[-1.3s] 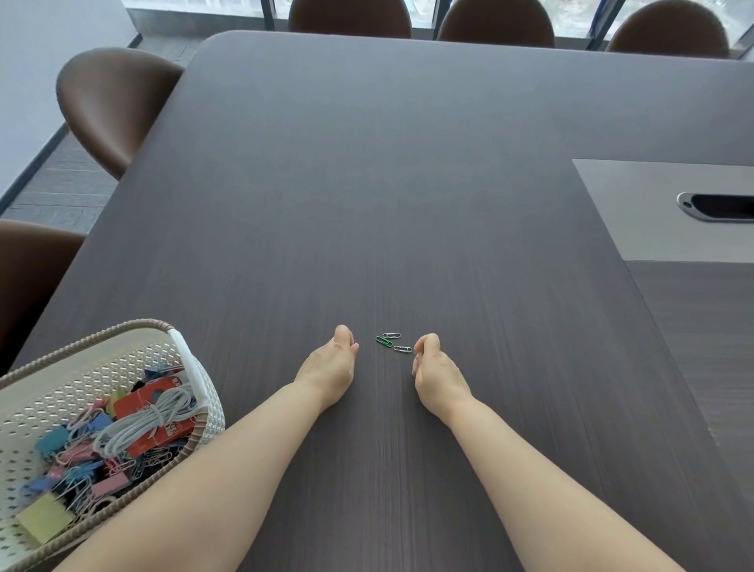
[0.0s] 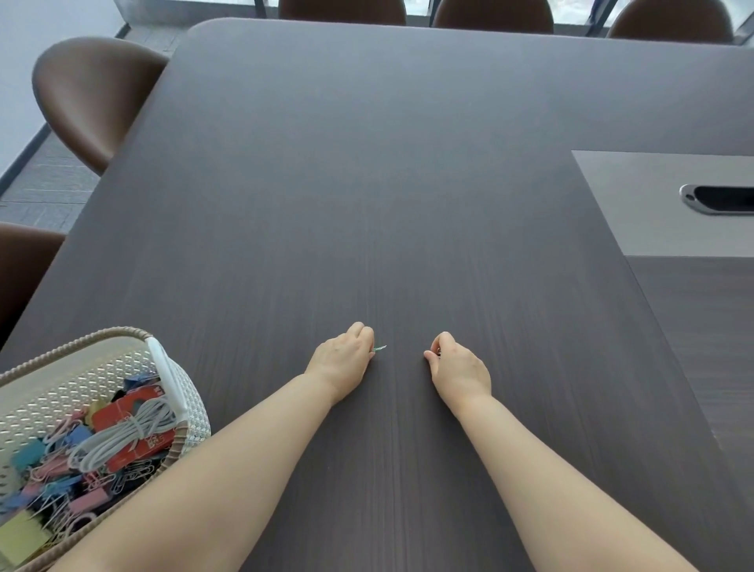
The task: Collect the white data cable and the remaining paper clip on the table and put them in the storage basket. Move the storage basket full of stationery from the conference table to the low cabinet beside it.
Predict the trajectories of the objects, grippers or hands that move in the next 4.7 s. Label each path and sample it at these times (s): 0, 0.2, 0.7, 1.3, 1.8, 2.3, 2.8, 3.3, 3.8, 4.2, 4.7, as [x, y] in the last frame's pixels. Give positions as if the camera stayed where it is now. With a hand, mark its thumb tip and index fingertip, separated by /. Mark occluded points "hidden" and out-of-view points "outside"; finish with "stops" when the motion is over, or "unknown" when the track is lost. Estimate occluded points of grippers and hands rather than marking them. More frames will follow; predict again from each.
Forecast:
white woven storage basket: [88, 448] [88, 448] [88, 448] [88, 448] [88, 448] [75, 462] outside hidden hidden hidden hidden
left hand: [372, 344]/[362, 346] [361, 351]/[355, 353] [327, 366]/[346, 369] [40, 453]/[49, 409] outside outside outside unknown
right hand: [430, 347]/[440, 353] [431, 351]/[441, 359] [443, 380]/[443, 379] [100, 414]/[115, 426] [95, 445]/[66, 420] [151, 445]/[159, 367] outside unknown

